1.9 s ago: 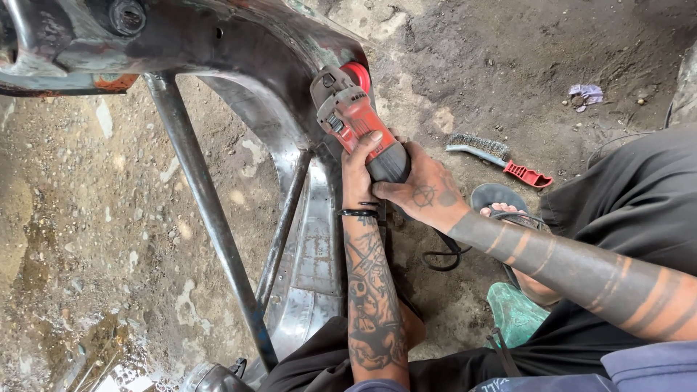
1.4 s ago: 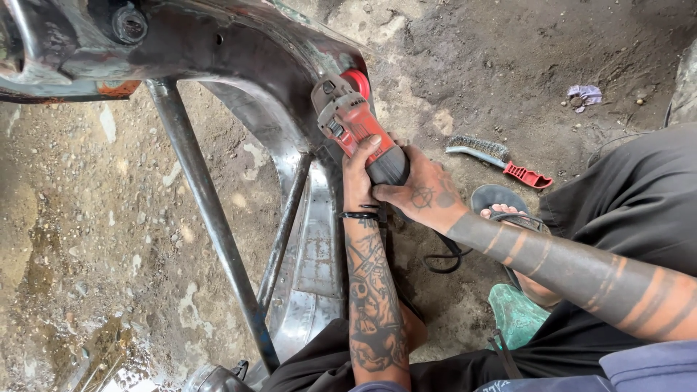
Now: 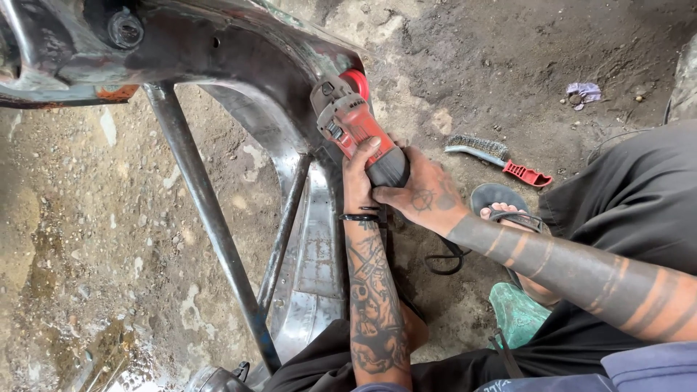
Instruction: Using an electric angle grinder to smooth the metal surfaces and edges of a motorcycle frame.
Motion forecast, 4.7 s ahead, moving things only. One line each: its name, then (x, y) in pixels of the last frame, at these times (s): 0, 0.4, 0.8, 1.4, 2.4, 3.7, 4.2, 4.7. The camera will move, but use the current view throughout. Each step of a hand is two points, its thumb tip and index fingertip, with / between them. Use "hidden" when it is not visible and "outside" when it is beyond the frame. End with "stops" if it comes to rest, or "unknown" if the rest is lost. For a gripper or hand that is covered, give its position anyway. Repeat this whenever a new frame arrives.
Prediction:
red and grey angle grinder: (358, 127) (358, 127) (353, 123) (355, 125) (352, 122) (346, 122) stops
left hand: (384, 132)/(379, 123) (384, 133)/(378, 124) (381, 130)/(371, 121) (382, 133)/(372, 123) (380, 132)/(370, 121) (368, 132)/(365, 123) stops
right hand: (376, 196)/(396, 154) (375, 195)/(396, 153) (371, 194)/(392, 150) (373, 194)/(394, 153) (368, 195)/(393, 151) (363, 189)/(385, 151) stops

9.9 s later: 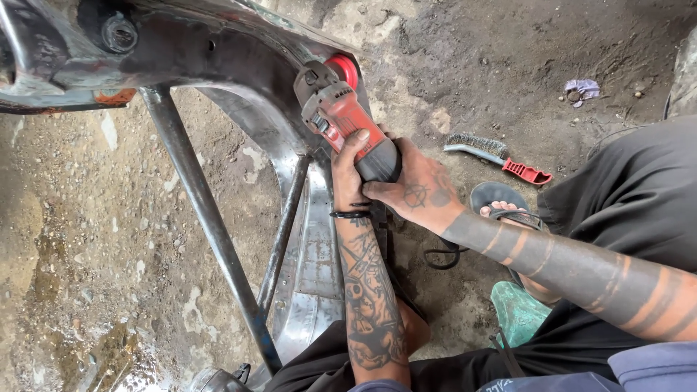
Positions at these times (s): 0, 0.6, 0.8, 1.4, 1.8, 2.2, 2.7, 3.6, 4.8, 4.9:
red and grey angle grinder: (347, 119) (345, 121) (344, 119) (341, 118) (341, 119) (342, 121) (342, 120) (341, 129) (339, 181) (340, 185)
left hand: (375, 133)/(370, 121) (368, 130)/(364, 119) (365, 130)/(362, 119) (368, 126)/(362, 116) (366, 127)/(360, 118) (364, 129)/(360, 121) (368, 131)/(363, 121) (367, 138)/(361, 128) (361, 186)/(355, 174) (363, 190)/(357, 177)
right hand: (366, 192)/(386, 150) (364, 189)/(385, 149) (363, 187)/(385, 149) (359, 188)/(385, 145) (358, 185)/(381, 146) (356, 186)/(380, 149) (363, 192)/(382, 151) (359, 196)/(379, 155) (349, 228)/(361, 197) (349, 229)/(357, 201)

